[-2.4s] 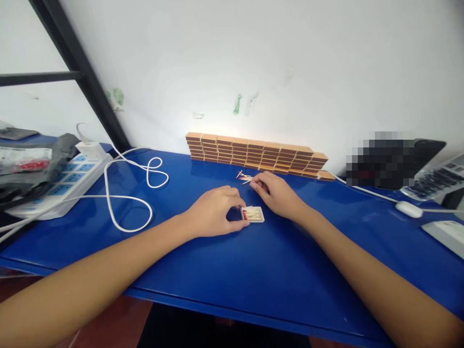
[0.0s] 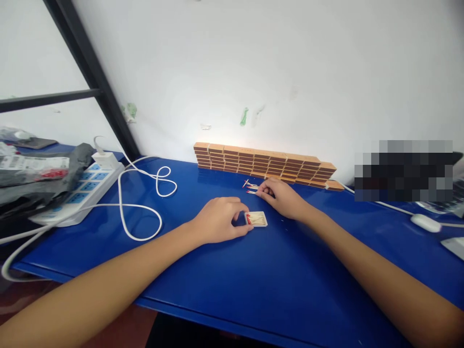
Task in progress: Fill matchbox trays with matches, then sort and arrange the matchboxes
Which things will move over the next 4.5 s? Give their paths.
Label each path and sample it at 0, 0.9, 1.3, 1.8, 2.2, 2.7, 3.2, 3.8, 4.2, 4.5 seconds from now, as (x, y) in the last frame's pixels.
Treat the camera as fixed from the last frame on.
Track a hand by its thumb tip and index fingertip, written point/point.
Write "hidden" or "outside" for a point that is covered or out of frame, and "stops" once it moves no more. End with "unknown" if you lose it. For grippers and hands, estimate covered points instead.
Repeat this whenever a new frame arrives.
red-tipped match: hidden hidden (253, 189) (253, 191) (259, 201) (254, 210) hidden hidden hidden hidden
right hand: (257, 192)/(258, 195) (260, 197)/(261, 199) (259, 192)/(261, 194) (258, 191)/(260, 194) (266, 198)/(268, 202) (262, 211)/(262, 214) (259, 202)/(262, 207) (259, 190)/(262, 192) (262, 191)/(264, 195) (261, 195)/(264, 198)

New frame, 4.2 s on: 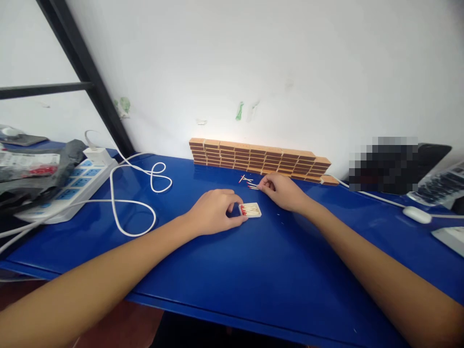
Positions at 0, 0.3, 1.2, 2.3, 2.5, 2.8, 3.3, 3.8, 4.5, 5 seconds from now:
red-tipped match: (254, 189) (253, 192) (248, 202) hidden hidden hidden hidden hidden hidden hidden
red-tipped match: hidden hidden (250, 184) (248, 186) (255, 187) (246, 203) hidden hidden hidden hidden
red-tipped match: hidden (242, 181) (242, 181) (242, 181) (242, 181) (242, 181) (246, 194) (243, 190) hidden hidden
red-tipped match: hidden (245, 180) (245, 180) (245, 180) (245, 180) (245, 180) (245, 180) (245, 180) (246, 183) (247, 202)
right hand: (259, 187)/(261, 191) (258, 191)/(261, 194) (251, 200)/(255, 203) (255, 184)/(257, 188) (261, 186)/(264, 189) (253, 198)/(254, 201) (247, 192)/(254, 194) (247, 191)/(252, 195) (249, 183)/(254, 189) (253, 203)/(254, 207)

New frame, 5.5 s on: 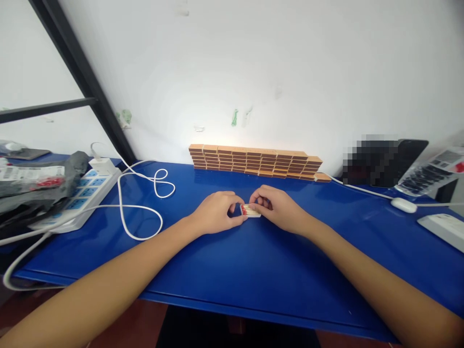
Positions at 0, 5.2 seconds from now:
white matchbox tray: (250, 211) (253, 200)
left hand: (246, 217)/(244, 212) (251, 207)/(248, 198)
right hand: (251, 204)/(252, 207) (341, 246)/(310, 228)

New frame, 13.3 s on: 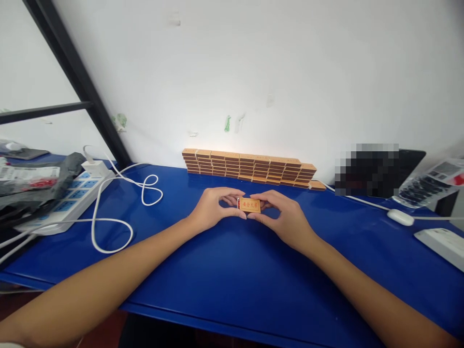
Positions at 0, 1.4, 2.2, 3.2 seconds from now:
orange matchbox sleeve: (250, 205) (342, 155) (317, 183) hidden
left hand: (249, 217)/(246, 195) (228, 182)/(226, 186) (217, 178)/(218, 182) (197, 173)/(194, 168)
right hand: (250, 213)/(250, 198) (332, 160)/(339, 149) (314, 184)/(316, 180) (318, 179)/(321, 191)

